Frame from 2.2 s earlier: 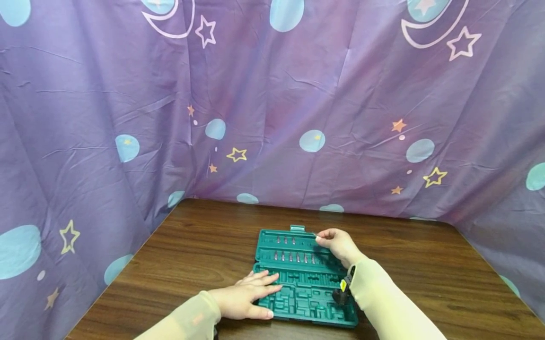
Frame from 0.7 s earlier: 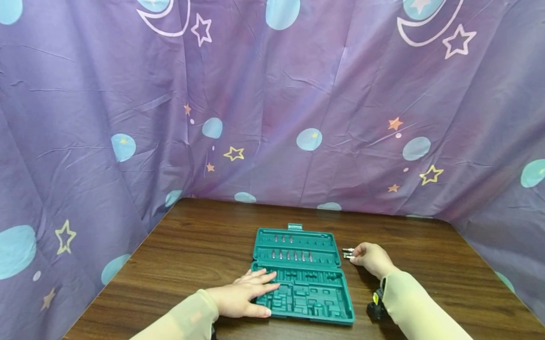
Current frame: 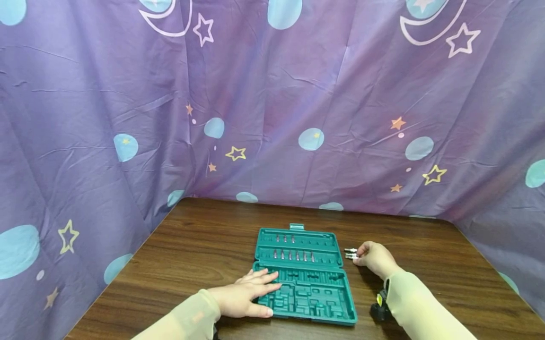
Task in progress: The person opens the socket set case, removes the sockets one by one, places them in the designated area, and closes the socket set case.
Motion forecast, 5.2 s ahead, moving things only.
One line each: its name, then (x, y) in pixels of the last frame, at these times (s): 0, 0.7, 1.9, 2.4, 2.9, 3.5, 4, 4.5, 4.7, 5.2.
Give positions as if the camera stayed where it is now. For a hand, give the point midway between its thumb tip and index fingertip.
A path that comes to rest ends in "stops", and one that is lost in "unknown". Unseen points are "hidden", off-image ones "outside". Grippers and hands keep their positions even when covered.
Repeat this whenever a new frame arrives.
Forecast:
small silver bit socket: (293, 240) (293, 240) hidden hidden (293, 240) (293, 237) (309, 226) (327, 236) (339, 243) (351, 256)
right hand: (362, 257) (331, 234) (300, 238) (300, 236) (300, 237) (300, 233) (315, 230) (336, 237) (348, 244) (361, 259)

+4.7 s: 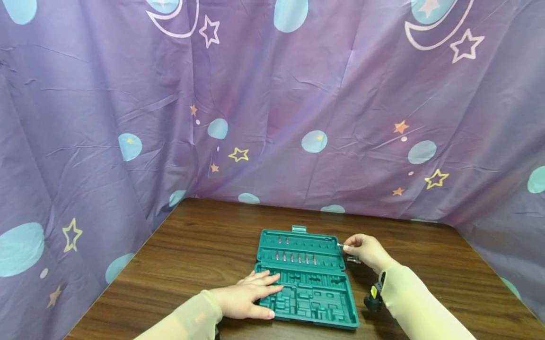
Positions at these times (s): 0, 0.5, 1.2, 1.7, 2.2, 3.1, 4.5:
small silver bit socket: (341, 246) (353, 259) (354, 263) stops
right hand: (350, 246) (363, 261) (364, 263) (360, 253) (324, 236) (294, 232) (294, 236)

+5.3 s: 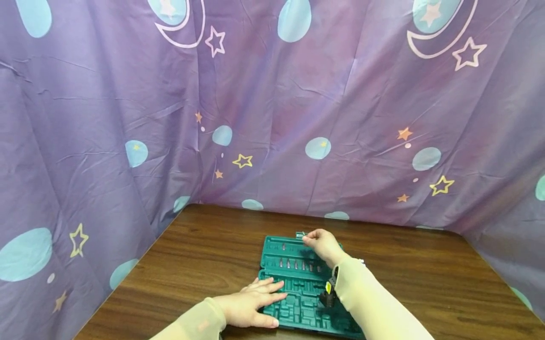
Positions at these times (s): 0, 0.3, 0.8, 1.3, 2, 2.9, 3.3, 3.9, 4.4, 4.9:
small silver bit socket: (304, 236) (316, 237) (340, 249) (358, 266) (361, 276) hidden hidden (362, 275) stops
right hand: (313, 238) (324, 241) (348, 251) (367, 267) (370, 273) (359, 258) (332, 244) (303, 239) (293, 243) (290, 245)

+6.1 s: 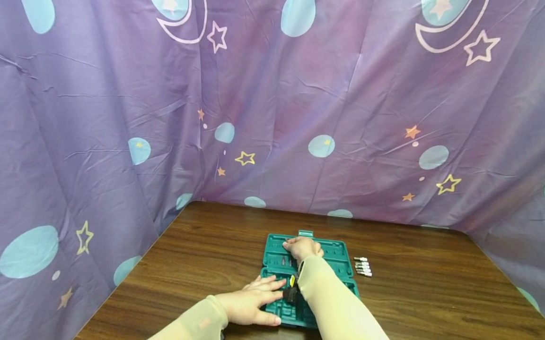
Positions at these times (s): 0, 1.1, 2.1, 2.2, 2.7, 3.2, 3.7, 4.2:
small silver bit socket: (286, 245) (300, 236) (353, 254) (357, 259) (365, 279) stops
right hand: (293, 242) (305, 238) (360, 255) (364, 259) (373, 277) (376, 278) (377, 278) (371, 266)

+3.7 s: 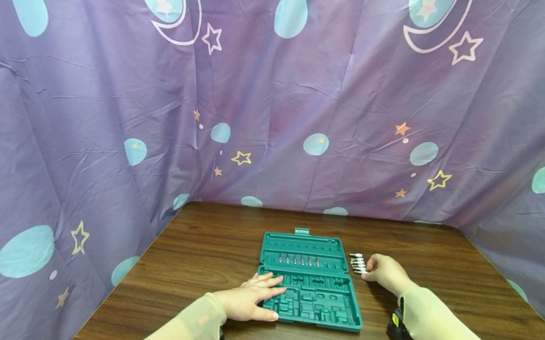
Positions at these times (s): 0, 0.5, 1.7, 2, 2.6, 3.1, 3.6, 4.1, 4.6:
green socket set case: (308, 280) (308, 280) (302, 264) stops
small silver bit socket: (318, 263) (318, 263) (318, 263) (311, 248) (311, 245) (311, 242) (322, 239) (339, 245) (356, 268)
right hand: (371, 271) (365, 260) (322, 244) (320, 245) (319, 244) (318, 242) (329, 239) (348, 247) (367, 266)

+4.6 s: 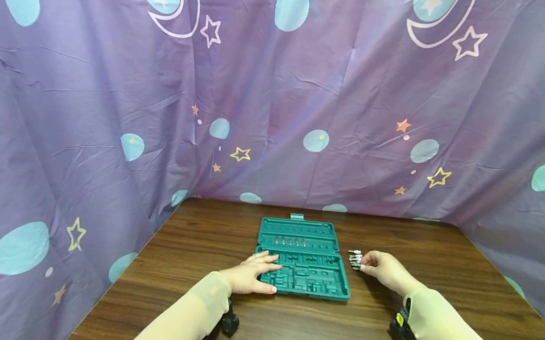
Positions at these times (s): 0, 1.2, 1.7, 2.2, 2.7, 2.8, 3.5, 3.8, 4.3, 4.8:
small silver bit socket: (356, 265) (359, 273) (359, 273) (361, 276) stops
right hand: (366, 264) (369, 271) (369, 269) (354, 249) (317, 233) (313, 235) (309, 240) (310, 239) stops

